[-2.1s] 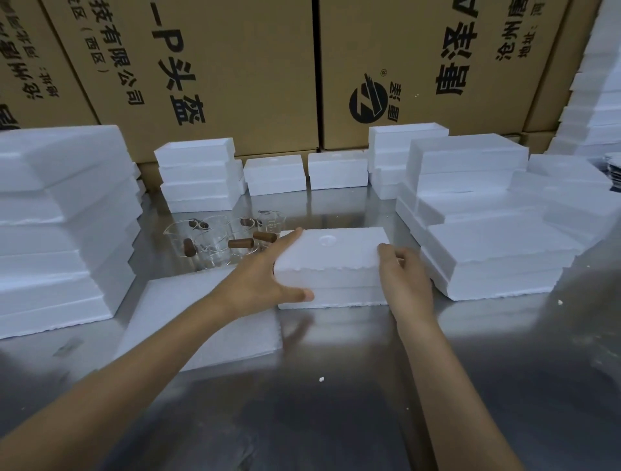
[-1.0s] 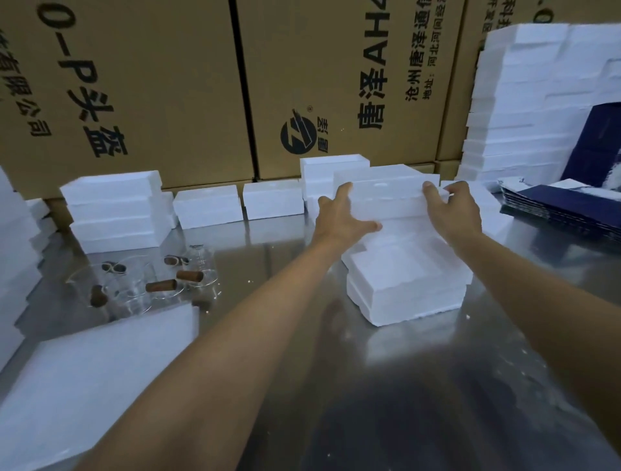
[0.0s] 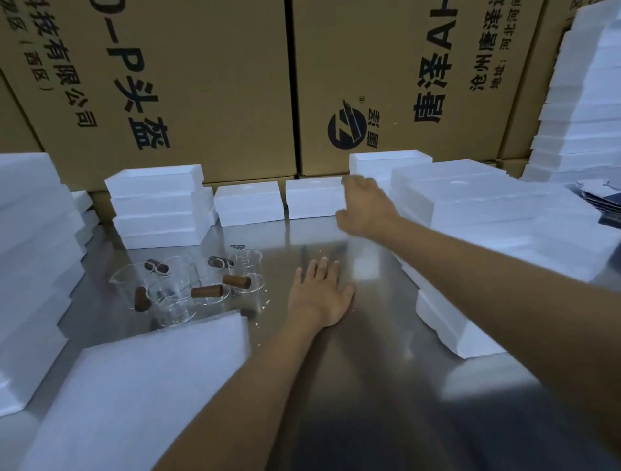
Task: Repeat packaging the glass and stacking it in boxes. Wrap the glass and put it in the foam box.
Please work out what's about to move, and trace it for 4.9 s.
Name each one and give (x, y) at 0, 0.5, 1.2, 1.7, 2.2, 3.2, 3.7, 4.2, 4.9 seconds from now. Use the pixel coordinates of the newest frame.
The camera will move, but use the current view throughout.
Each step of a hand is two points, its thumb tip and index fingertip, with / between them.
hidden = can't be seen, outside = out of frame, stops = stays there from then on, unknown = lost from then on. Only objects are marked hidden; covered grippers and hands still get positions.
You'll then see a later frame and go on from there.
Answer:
white foam tray: (390, 162) (398, 156) (272, 279) (330, 394) (335, 430) stops
glass cup with wooden handle: (213, 278) (213, 278) (213, 278) (213, 278) (211, 280) (237, 331) (258, 306) (283, 311) (263, 313)
bubble wrap bag: (136, 398) (136, 398) (136, 398) (136, 398) (162, 402) (190, 374) (177, 297) (257, 291) (265, 304)
left hand: (349, 279)/(334, 258) (351, 272)/(337, 251) (350, 313)/(345, 306) (303, 390)/(304, 408) (234, 362)/(214, 360) (174, 314)/(185, 326) (227, 300)/(231, 304) (261, 319)/(273, 323) (217, 309)/(225, 284)
right hand: (344, 211)/(346, 183) (361, 176)/(375, 149) (313, 283)/(292, 268) (312, 352)/(306, 337) (234, 292)/(236, 276) (274, 340)/(266, 340) (289, 314)/(285, 336) (291, 314)/(281, 344) (287, 317)/(269, 304)

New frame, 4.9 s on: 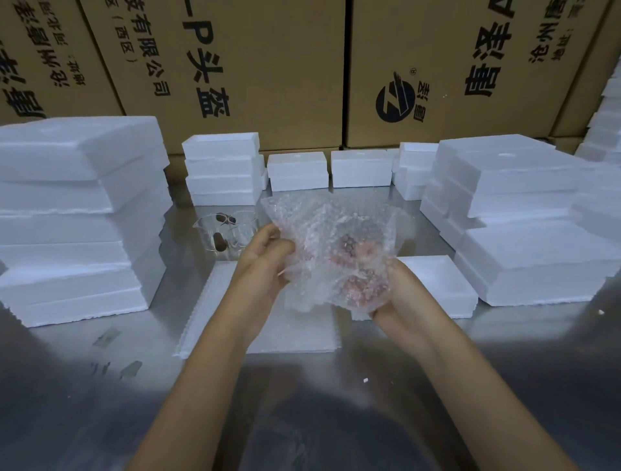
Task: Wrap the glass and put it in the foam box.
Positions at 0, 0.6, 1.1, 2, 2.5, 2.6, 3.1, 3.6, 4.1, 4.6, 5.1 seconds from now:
white foam tray: (429, 286) (429, 286) (429, 286) (429, 286) (429, 286) (429, 286) (429, 286) (429, 286) (373, 287) (367, 300) (374, 296)
glass cup with wooden handle: (325, 254) (315, 253) (318, 242) (309, 279) (299, 292) (303, 291) (301, 291) (307, 282) (313, 241) (346, 273) (353, 265)
bubble wrap bag: (330, 245) (324, 248) (330, 227) (309, 267) (301, 282) (304, 283) (302, 285) (309, 280) (318, 241) (350, 270) (357, 263)
left hand: (297, 243)/(300, 227) (302, 254)/(300, 239) (310, 254)/(295, 228) (316, 275)/(318, 262) (299, 281)/(303, 293) (304, 285)/(302, 300) (299, 278)/(305, 292) (314, 299)/(314, 265) (323, 252)/(312, 216) (347, 278)/(338, 238) (362, 265)/(342, 236)
right hand: (353, 251)/(335, 244) (368, 234)/(360, 236) (348, 247)/(337, 246) (320, 279)/(331, 261) (301, 316)/(297, 293) (303, 306)/(299, 271) (305, 317)/(300, 297) (329, 294)/(322, 269) (383, 275)/(389, 261) (394, 283)/(378, 256) (410, 276)/(389, 256)

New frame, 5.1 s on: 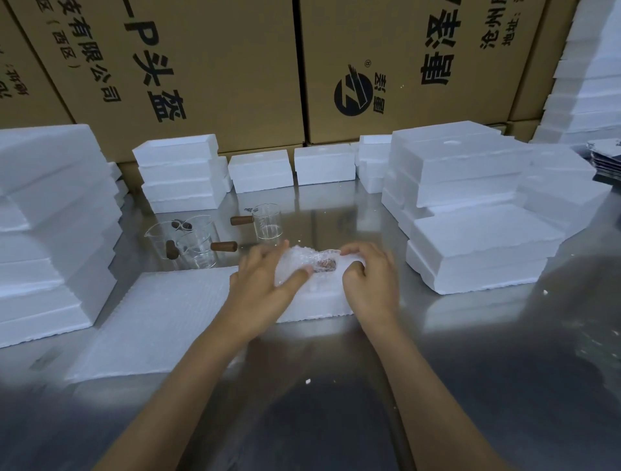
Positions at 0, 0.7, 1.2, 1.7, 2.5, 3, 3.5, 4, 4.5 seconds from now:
white foam tray: (318, 294) (314, 297) (314, 297) (314, 297) (314, 297) (315, 305) (313, 305) (330, 298) (510, 221)
white foam lid: (376, 147) (376, 147) (355, 148) (311, 206) (311, 260) (311, 263) (310, 262) (324, 254) (516, 172)
left hand: (306, 264)/(290, 235) (359, 158)/(364, 128) (345, 141)/(335, 138) (243, 166)/(264, 183) (281, 244)/(278, 241) (283, 246)/(274, 240) (283, 245)/(274, 238) (286, 239)/(267, 222) (466, 162)/(410, 152)
right hand: (358, 271)/(338, 253) (377, 243)/(365, 239) (375, 241)/(362, 242) (382, 210)/(375, 207) (381, 236)/(373, 258) (376, 247)/(368, 256) (378, 251)/(371, 262) (397, 240)/(388, 265) (598, 153)/(578, 169)

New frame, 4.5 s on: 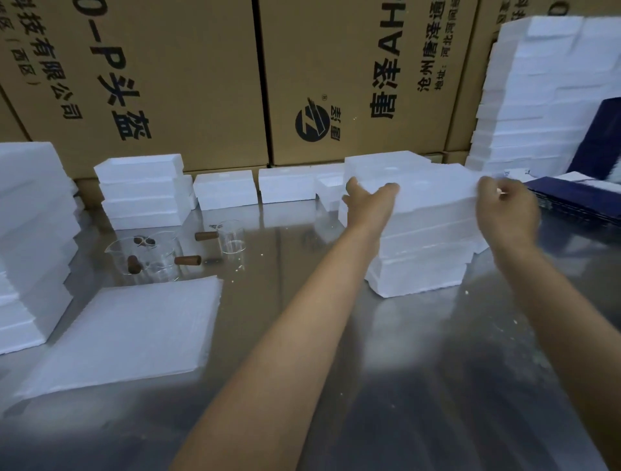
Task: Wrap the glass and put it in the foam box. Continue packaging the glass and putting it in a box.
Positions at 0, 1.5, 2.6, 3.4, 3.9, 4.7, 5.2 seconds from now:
white foam tray: (432, 233) (418, 240) stops
white foam lid: (434, 194) (420, 201) stops
white foam tray: (330, 186) (331, 180) (243, 277) (259, 265) stops
glass cup with wooden handle: (160, 262) (160, 262) (160, 262) (174, 251) (200, 294) (255, 277) (249, 287)
bubble wrap bag: (131, 332) (131, 332) (131, 332) (171, 336) (194, 323) (292, 271) (289, 282)
left hand: (396, 186)/(355, 176) (328, 198)/(322, 191) (192, 286)/(187, 280) (184, 301)/(187, 312) (159, 271)/(164, 282) (226, 267)/(229, 255) (175, 244)/(197, 237)
right hand: (489, 181)/(479, 192) (314, 230)/(314, 223) (289, 280)/(286, 268) (196, 244)/(204, 246) (230, 299)/(233, 304) (251, 276)/(236, 277) (251, 298)/(239, 302)

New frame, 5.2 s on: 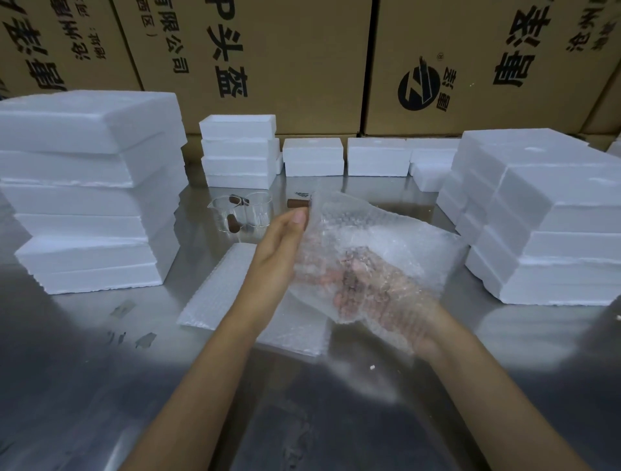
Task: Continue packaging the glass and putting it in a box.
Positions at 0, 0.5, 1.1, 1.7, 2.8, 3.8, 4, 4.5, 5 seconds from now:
white foam tray: (408, 248) (408, 248) (408, 248) (408, 248) (408, 248) (429, 265) (426, 264) (405, 250) (412, 219)
glass cup with wooden handle: (354, 267) (337, 254) (361, 266) (352, 294) (358, 297) (371, 239) (364, 242) (361, 233) (361, 233)
bubble wrap bag: (374, 264) (356, 252) (389, 246) (345, 273) (355, 291) (373, 236) (366, 240) (362, 231) (362, 231)
left hand: (303, 212)/(315, 206) (318, 224)/(318, 219) (369, 292)/(347, 257) (340, 274)/(349, 266) (355, 285)/(354, 298) (379, 257)/(367, 247) (375, 257)/(359, 254) (366, 219)/(352, 213) (278, 148)/(261, 114)
right hand: (356, 279)/(346, 282) (371, 241)/(360, 239) (389, 244)/(394, 261) (367, 273)/(360, 280) (387, 268)/(365, 282) (402, 260)/(406, 265) (400, 258)/(408, 267) (380, 257)/(399, 246) (396, 243)/(420, 228)

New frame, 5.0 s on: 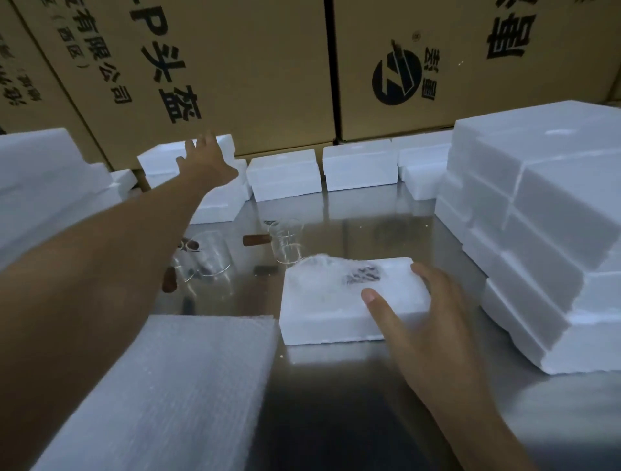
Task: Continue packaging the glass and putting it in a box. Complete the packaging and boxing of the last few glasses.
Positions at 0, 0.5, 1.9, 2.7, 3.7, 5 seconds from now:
white foam tray: (349, 306) (346, 307) (355, 325) (359, 353) outside (541, 405)
white foam lid: (184, 155) (199, 128) (356, 266) (360, 291) outside (566, 358)
left hand: (233, 172)/(208, 135) (228, 139)/(205, 111) (300, 266)/(289, 296) (298, 296)/(283, 336) (577, 443)/(510, 431) (202, 192)/(199, 163)
right hand: (372, 294)/(409, 263) (380, 288)/(402, 267) (421, 270)/(417, 265) (435, 285)/(444, 303) outside (318, 284)/(312, 284)

